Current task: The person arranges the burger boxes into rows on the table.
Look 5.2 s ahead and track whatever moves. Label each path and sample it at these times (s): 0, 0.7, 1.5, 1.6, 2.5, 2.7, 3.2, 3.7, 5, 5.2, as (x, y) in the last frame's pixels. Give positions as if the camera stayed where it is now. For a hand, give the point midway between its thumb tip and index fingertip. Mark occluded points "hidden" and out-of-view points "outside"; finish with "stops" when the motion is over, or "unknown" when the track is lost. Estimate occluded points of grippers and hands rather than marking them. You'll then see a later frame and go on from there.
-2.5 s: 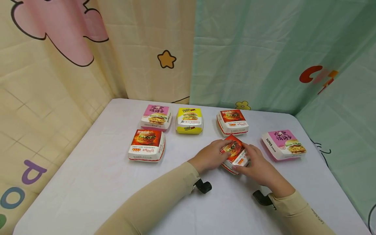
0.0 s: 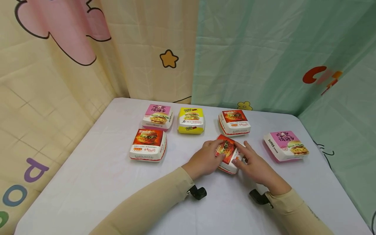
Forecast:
red and white burger box: (228, 154) (222, 154) (219, 153) (219, 153) (219, 153) (219, 153) (218, 153) (217, 152) (210, 152) (206, 152)
left hand: (224, 148) (218, 149) (214, 148) (214, 148) (213, 147) (214, 148) (214, 148) (212, 147) (206, 147) (201, 146)
right hand: (231, 152) (230, 154) (226, 153) (226, 153) (225, 153) (225, 153) (225, 153) (223, 152) (217, 151) (214, 149)

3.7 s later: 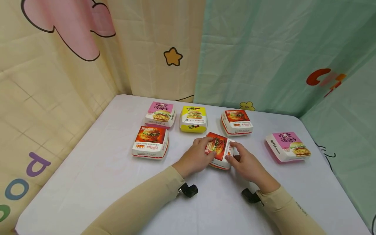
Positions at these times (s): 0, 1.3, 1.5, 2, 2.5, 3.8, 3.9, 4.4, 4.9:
red and white burger box: (219, 151) (212, 151) (209, 151) (200, 149) (196, 148) stops
left hand: (214, 146) (208, 146) (204, 145) (194, 144) (190, 143) stops
right hand: (225, 151) (220, 150) (216, 149) (207, 147) (203, 145) stops

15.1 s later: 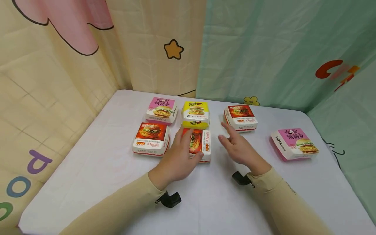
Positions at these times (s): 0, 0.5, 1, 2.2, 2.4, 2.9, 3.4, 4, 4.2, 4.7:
red and white burger box: (240, 118) (240, 118) (240, 118) (232, 118) stops
left hand: (196, 141) (219, 115) (230, 110) (223, 113) (222, 113) (224, 114) (227, 115) (227, 115) (229, 113) (248, 118)
right hand: (219, 129) (250, 113) (246, 114) (237, 116) unknown

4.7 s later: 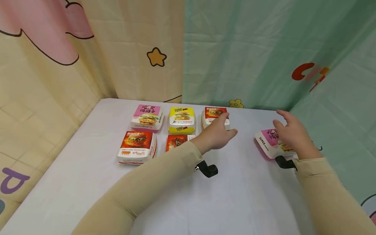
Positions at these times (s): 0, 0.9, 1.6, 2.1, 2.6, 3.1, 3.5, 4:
pink and white burger box: (276, 143) (275, 143) (269, 145) (255, 147) (240, 147) (227, 148) (224, 150) (223, 151)
left hand: (232, 121) (250, 145) (260, 154) (248, 149) (231, 151) (220, 152) (215, 151) (212, 148)
right hand: (274, 114) (285, 134) (278, 138) (264, 142) (248, 144) (235, 145) (231, 147) (230, 147)

